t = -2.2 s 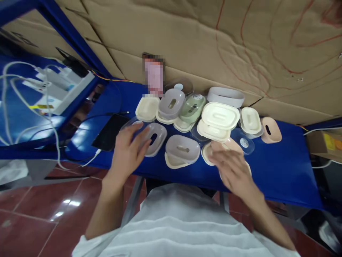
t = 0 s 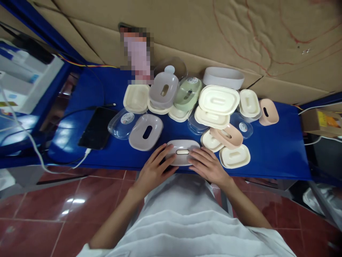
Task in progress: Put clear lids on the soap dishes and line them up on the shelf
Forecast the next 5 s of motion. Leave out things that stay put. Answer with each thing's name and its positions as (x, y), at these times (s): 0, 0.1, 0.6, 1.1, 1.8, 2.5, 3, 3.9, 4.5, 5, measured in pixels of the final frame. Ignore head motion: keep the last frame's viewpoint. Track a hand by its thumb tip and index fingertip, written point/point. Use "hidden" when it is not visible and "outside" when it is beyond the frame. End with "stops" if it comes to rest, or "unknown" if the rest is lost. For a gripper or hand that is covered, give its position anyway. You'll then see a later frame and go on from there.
gray soap dish: (182, 152) (183, 151) (182, 151) (182, 151) (181, 151) (274, 147) (269, 147) stops
clear lid with sticker: hidden hidden (208, 119) (184, 146) (181, 150) (282, 148) (273, 147) stops
cream soap dish base: (212, 141) (212, 141) (212, 141) (212, 141) (212, 141) (212, 141) (199, 148) hidden hidden hidden
peach soap dish: (227, 136) (227, 136) (227, 136) (227, 136) (227, 136) (227, 136) (227, 136) (191, 149) stops
left hand: (174, 165)/(178, 156) (174, 165)/(177, 156) (175, 164)/(177, 151) (175, 164)/(175, 148) (174, 163)/(174, 149) (201, 170)/(209, 157) (189, 159)/(191, 156) (180, 161)/(187, 151) (153, 150)/(157, 140) (132, 136)/(127, 122)
right hand: (193, 165)/(186, 160) (195, 154)/(190, 143) (226, 128)/(222, 128) (196, 159)/(203, 137) (190, 164)/(185, 151) (259, 160)/(291, 157) (230, 166)/(231, 157) (202, 164)/(195, 159) (215, 152)/(208, 144) (205, 157)/(198, 150)

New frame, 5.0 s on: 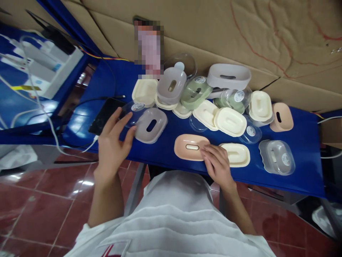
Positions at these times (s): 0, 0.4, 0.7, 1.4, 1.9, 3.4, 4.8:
peach soap dish: (192, 147) (192, 147) (194, 147) (208, 151) (299, 161) (307, 159) (307, 159)
clear lid with sticker: (132, 113) (192, 146) (194, 146) (210, 151) (303, 161) (311, 160) (311, 160)
cream soap dish base: (235, 155) (235, 155) (235, 155) (235, 155) (235, 155) (181, 140) hidden
peach soap dish: (282, 117) (282, 117) (282, 117) (282, 117) (282, 117) (281, 113) (186, 147)
left hand: (137, 128)/(133, 114) (177, 160)/(188, 152) (186, 160)/(189, 151) (190, 163)/(192, 144) (222, 180)/(230, 169) (180, 154)/(186, 149) (178, 158)/(182, 145)
right hand: (206, 158)/(199, 150) (196, 163)/(201, 148) (198, 162)/(199, 149) (215, 164)/(222, 151) (286, 165)/(315, 167) (274, 112)/(278, 122) (230, 150)/(236, 139)

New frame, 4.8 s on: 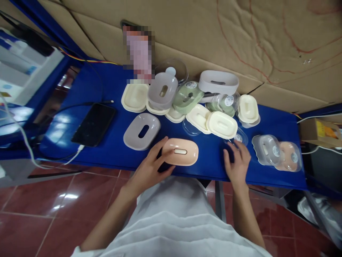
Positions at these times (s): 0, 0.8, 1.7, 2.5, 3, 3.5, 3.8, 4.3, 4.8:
peach soap dish: (180, 151) (199, 158) (278, 125) (275, 120) stops
clear lid with sticker: (237, 138) (200, 158) (282, 124) (274, 118) stops
cream soap dish base: (199, 118) (199, 118) (199, 118) (197, 127) (196, 134) (185, 162) hidden hidden hidden
gray soap dish: (142, 131) (142, 131) (142, 131) (142, 131) (142, 131) (152, 132) (186, 159) (188, 163) (181, 160)
cream soap dish base: (222, 125) (222, 125) (222, 125) (231, 136) (223, 136) stops
left hand: (172, 164)/(176, 150) (188, 169)/(192, 146) (191, 158)/(198, 142) (185, 148)/(186, 138) (184, 147)/(191, 136) (152, 152)/(159, 142) (175, 174)/(190, 170) (179, 178)/(189, 175) (172, 174)/(179, 169)
right hand: (224, 151)/(228, 141) (202, 172)/(198, 161) (264, 139)/(293, 124) (219, 154)/(218, 142) (200, 153)/(196, 142) (199, 173)/(190, 169) (201, 175)/(201, 162) (195, 181)/(213, 159) (189, 174)/(186, 168)

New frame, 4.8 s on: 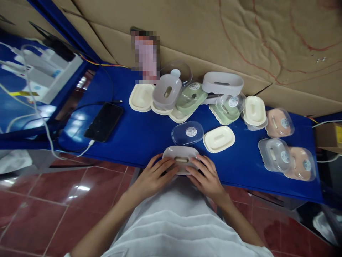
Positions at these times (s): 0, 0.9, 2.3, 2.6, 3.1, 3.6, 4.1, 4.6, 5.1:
gray soap dish: (181, 160) (198, 157) (201, 155) (286, 123) (292, 121) stops
clear lid with sticker: (188, 133) (170, 139) (202, 153) (291, 121) (296, 120) stops
cream soap dish base: (219, 139) (219, 139) (219, 139) (219, 139) (219, 139) (203, 135) (197, 126) hidden hidden
gray soap dish: (223, 83) (223, 83) (223, 83) (223, 83) (223, 83) (223, 83) (226, 101) (200, 133) (200, 134)
left hand: (172, 173)/(179, 169) (167, 152)/(167, 141) (187, 167)/(190, 150) (188, 163)/(196, 151) (199, 164)/(209, 155) (191, 144)/(189, 139) (186, 137)/(196, 132) (187, 141)/(192, 136) (189, 142)/(196, 131)
right hand: (190, 175)/(186, 169) (206, 171)/(205, 160) (208, 167)/(211, 154) (272, 132)/(307, 125) (254, 132)/(258, 120) (227, 119)/(233, 105) (227, 125)/(231, 118) (203, 149)/(199, 139) (221, 119)/(234, 96)

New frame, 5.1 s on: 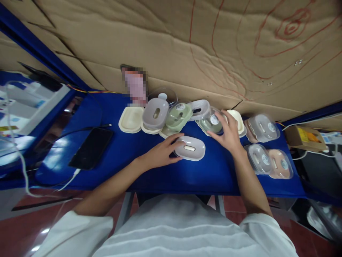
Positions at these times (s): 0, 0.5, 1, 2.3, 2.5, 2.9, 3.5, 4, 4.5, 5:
gray soap dish: (190, 148) (189, 149) (191, 149) (242, 122) (238, 123) (231, 124) stops
clear lid with sticker: (212, 120) (188, 147) (192, 148) (244, 120) (240, 121) (233, 121) stops
cream soap dish base: (236, 121) (236, 121) (233, 121) (225, 140) (225, 140) (224, 140) (194, 163) (193, 162) hidden hidden
gray soap dish: (236, 136) (236, 136) (236, 136) (236, 136) (236, 136) (236, 136) (236, 136) (203, 153) (193, 156) (191, 154)
clear lid with sticker: hidden (215, 116) (215, 116) (215, 116) (215, 116) (215, 116) (215, 116) (215, 116) (215, 116) (211, 124)
left hand: (181, 157)/(186, 146) (183, 160)/(186, 135) (180, 158)/(189, 142) (186, 158)/(192, 141) (185, 158)/(192, 149) (184, 158)/(188, 155) (187, 171)/(194, 160) (184, 167)/(196, 155) (185, 168)/(189, 162) (183, 164)/(188, 159)
right hand: (207, 133)/(214, 113) (189, 162)/(187, 145) (225, 132)/(234, 120) (237, 129)/(247, 119) (234, 128)/(244, 121) (232, 132)/(234, 126) (197, 165)/(194, 155) (205, 166)/(199, 157) (213, 134)/(215, 119) (207, 129)/(213, 117)

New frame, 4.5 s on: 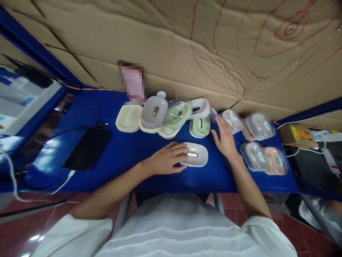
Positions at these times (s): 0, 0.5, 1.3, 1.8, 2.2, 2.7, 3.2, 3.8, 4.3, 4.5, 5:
gray soap dish: (193, 154) (192, 152) (190, 152) (193, 153) (234, 120) (236, 118) stops
clear lid with sticker: (214, 114) (210, 122) (192, 150) (195, 151) (236, 118) (238, 116) stops
green soap dish: (200, 126) (200, 126) (200, 126) (200, 126) (200, 126) (201, 126) (204, 132) (205, 142) (203, 138) (197, 141) (192, 144)
cream soap dish base: hidden hidden hidden hidden hidden hidden (194, 141) (192, 148) (197, 153) (197, 156) hidden
left hand: (186, 166)/(190, 160) (184, 163)/(188, 157) (184, 164)/(188, 135) (186, 165)/(191, 140) (184, 156)/(192, 144) (183, 152)/(189, 143) (188, 160)/(193, 153) (184, 153)/(191, 147) (189, 159)/(191, 159) (197, 160)/(200, 151) (188, 158)/(195, 150)
right hand: (213, 132)/(214, 118) (206, 128)/(212, 115) (193, 165)/(189, 151) (198, 167)/(193, 155) (234, 126)/(240, 116) (198, 140)/(197, 131) (214, 141)/(212, 136) (218, 145)/(209, 145) (207, 150)/(203, 143) (200, 157)/(197, 150) (201, 157)/(190, 151)

